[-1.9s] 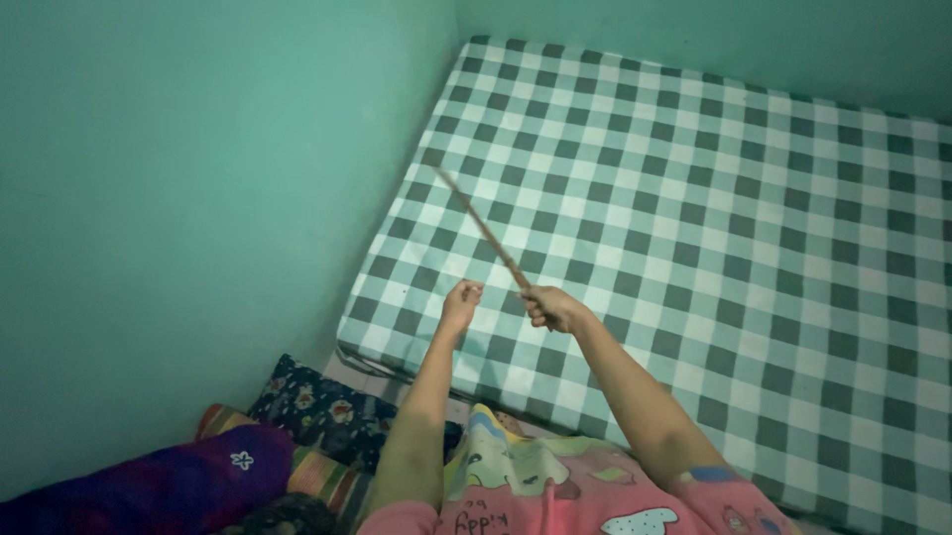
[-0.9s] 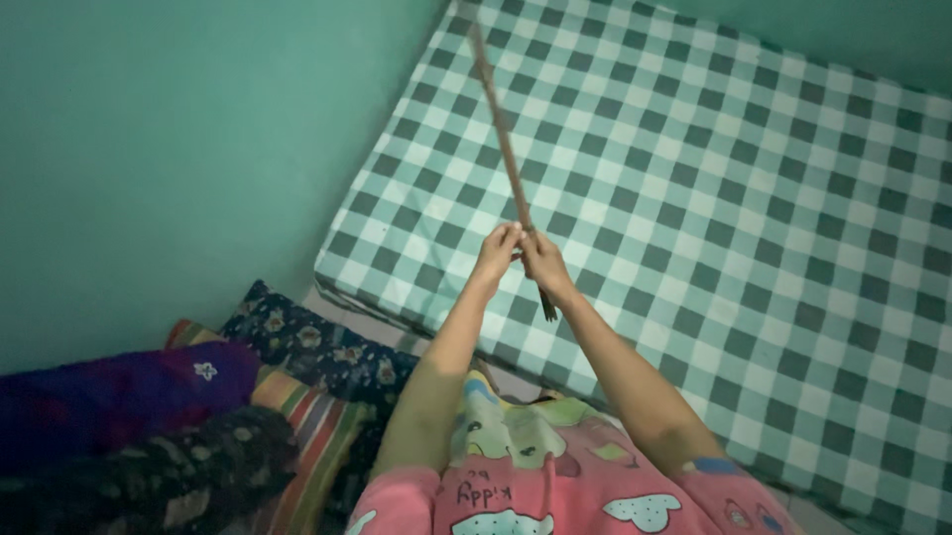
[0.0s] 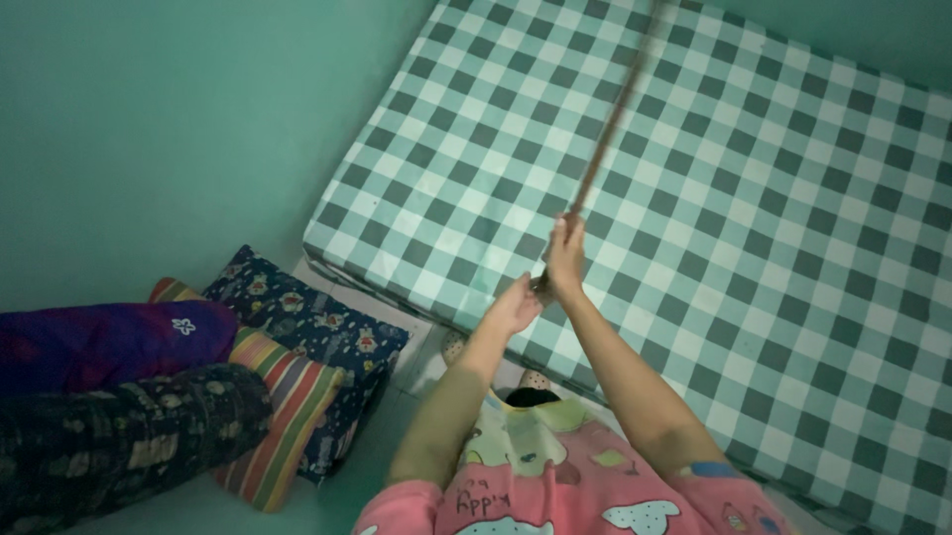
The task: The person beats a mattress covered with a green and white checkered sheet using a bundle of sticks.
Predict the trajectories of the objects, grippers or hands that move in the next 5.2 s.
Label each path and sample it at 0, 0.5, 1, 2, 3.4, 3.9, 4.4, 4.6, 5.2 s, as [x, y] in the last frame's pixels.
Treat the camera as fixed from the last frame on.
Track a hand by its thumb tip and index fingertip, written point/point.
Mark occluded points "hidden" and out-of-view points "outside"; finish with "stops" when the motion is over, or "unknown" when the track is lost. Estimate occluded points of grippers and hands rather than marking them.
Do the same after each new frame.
bundle of thin brown sticks: [604, 143] [671, 212] [568, 244] [513, 161] [490, 35] [497, 106] [540, 187] [592, 169] [640, 204]
left hand: [531, 268]/[552, 272] [494, 278]/[500, 278] [480, 263]/[487, 265] [453, 247]/[462, 252] [453, 253]/[460, 259] [461, 246]/[467, 257] [474, 260]/[477, 266] [488, 258]/[492, 262] [512, 271]/[516, 276]
right hand: [555, 221]/[556, 222] [642, 263]/[653, 247] [535, 267]/[534, 265] [516, 204]/[517, 201] [494, 159]/[503, 134] [508, 203]/[515, 176] [556, 226]/[554, 216] [581, 236]/[592, 220] [614, 276]/[630, 257]

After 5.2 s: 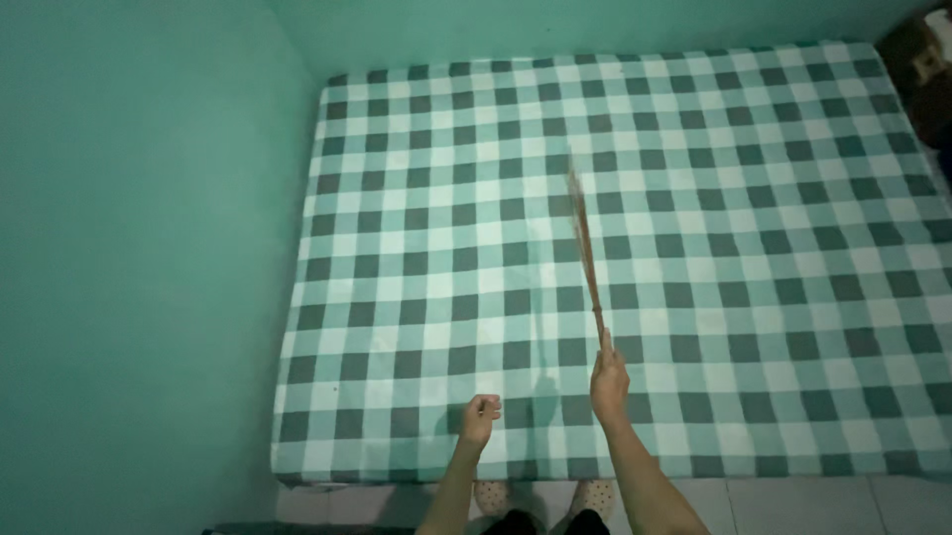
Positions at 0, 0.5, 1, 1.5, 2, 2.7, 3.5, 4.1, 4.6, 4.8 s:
bundle of thin brown sticks: [591, 272] [621, 319] [628, 347] [651, 393] [611, 316] [603, 282] [611, 276] [632, 289] [651, 310] [641, 307]
left hand: [495, 389]/[501, 390] [515, 394]/[519, 397] [541, 403]/[545, 405] [562, 409]/[566, 411] [610, 393]/[606, 379] [621, 365]/[614, 360] [625, 376]/[626, 371] [632, 359]/[631, 359] [652, 362]/[653, 371] [662, 369]/[661, 379]
right hand: [599, 353]/[605, 328] [626, 398]/[634, 370] [638, 422]/[645, 393] [656, 466]/[665, 440] [630, 440]/[636, 411] [627, 423]/[613, 419] [666, 457]/[634, 419] [630, 427]/[613, 422] [636, 414]/[619, 417] [659, 412]/[646, 420]

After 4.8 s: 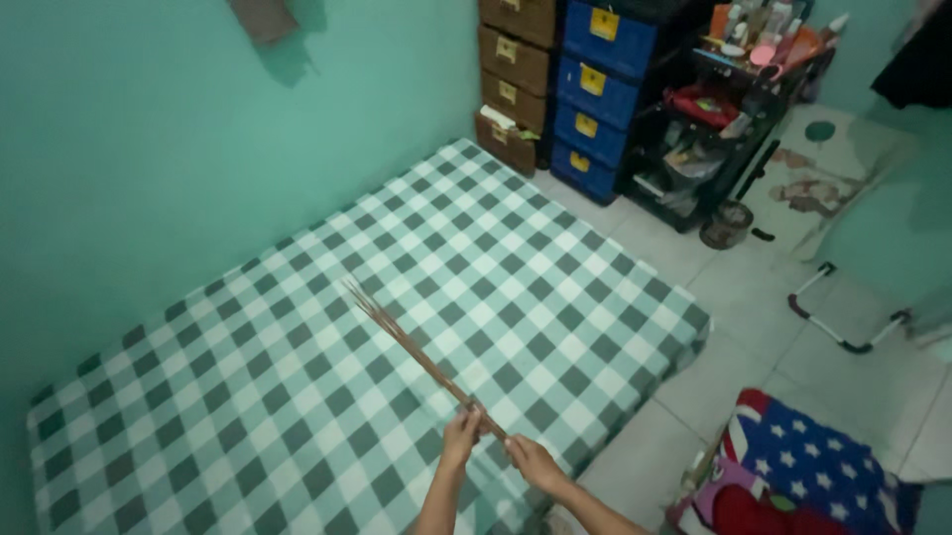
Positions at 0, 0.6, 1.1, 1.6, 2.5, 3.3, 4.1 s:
bundle of thin brown sticks: [433, 370] [479, 416] [538, 365] [614, 362] [502, 378] [600, 346] [506, 348]
left hand: [480, 402]/[490, 409] [487, 435]/[489, 438] [480, 453]/[486, 453] [488, 448]/[495, 450] [494, 446]/[499, 451] [491, 447]/[495, 453] [492, 458]/[496, 458]
right hand: [503, 435]/[505, 450] [517, 455]/[513, 466] [559, 412]/[553, 418] [602, 417]/[594, 419] [535, 408]/[530, 418] [578, 388]/[572, 395] [542, 390]/[538, 402]

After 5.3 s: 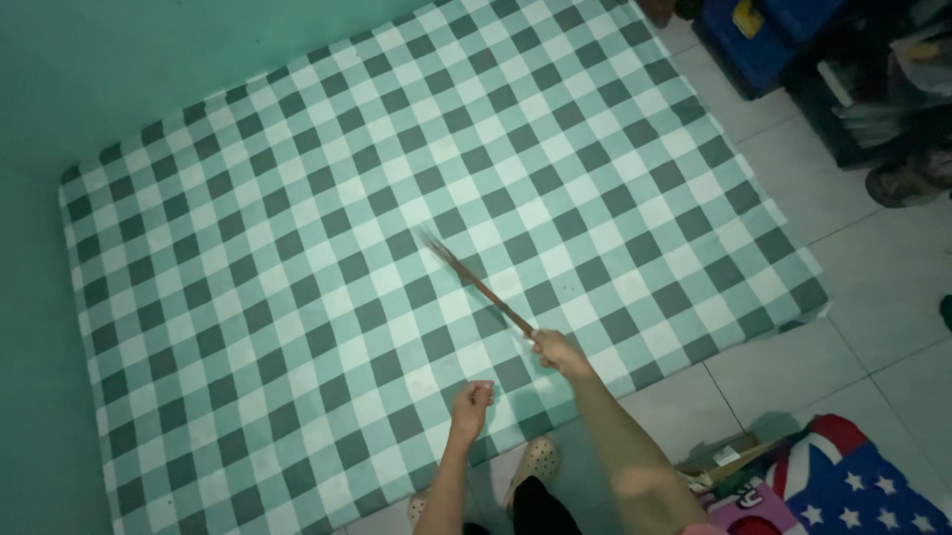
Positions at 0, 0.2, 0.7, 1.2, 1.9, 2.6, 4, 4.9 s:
bundle of thin brown sticks: [489, 294] [642, 304] [543, 293] [528, 261] [430, 352] [291, 384] [425, 327] [475, 369]
left hand: [489, 379]/[495, 378] [487, 382]/[492, 381] [482, 386]/[488, 384] [463, 388]/[467, 389] [416, 407]/[422, 406] [366, 397]/[382, 401] [437, 390]/[428, 367] [450, 391]/[446, 362]
right hand: [540, 326]/[532, 339] [606, 331]/[597, 334] [560, 330]/[558, 345] [541, 305]/[544, 309] [456, 364]/[456, 377] [385, 416]/[397, 423] [496, 353]/[491, 353] [507, 360]/[500, 361]

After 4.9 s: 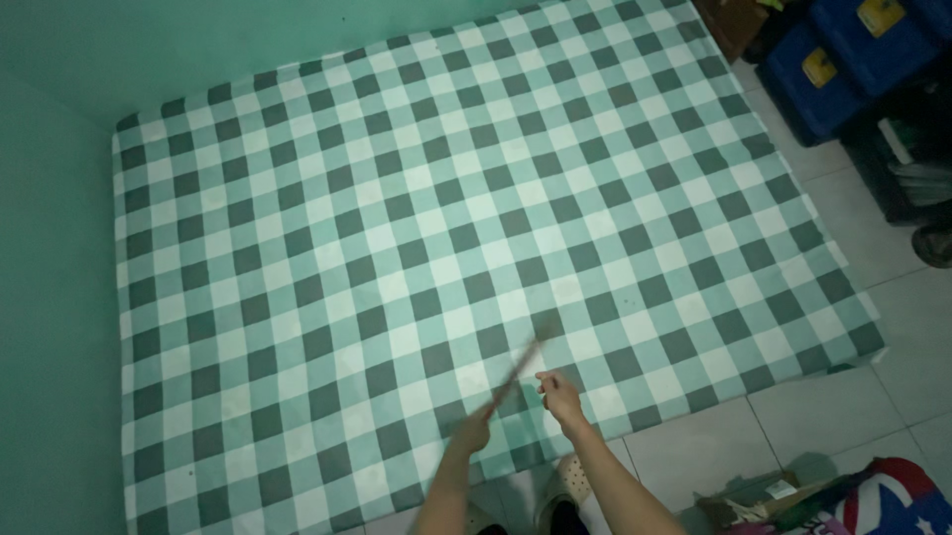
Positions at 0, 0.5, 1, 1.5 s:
bundle of thin brown sticks: [510, 380] [523, 325] [561, 298] [498, 379]
left hand: [484, 400]/[482, 371] [510, 380]/[511, 370] [528, 387]/[530, 392] [493, 405]/[494, 412]
right hand: [544, 375]/[535, 376] [535, 376]/[527, 379] [554, 355]/[547, 360] [530, 401]/[522, 403]

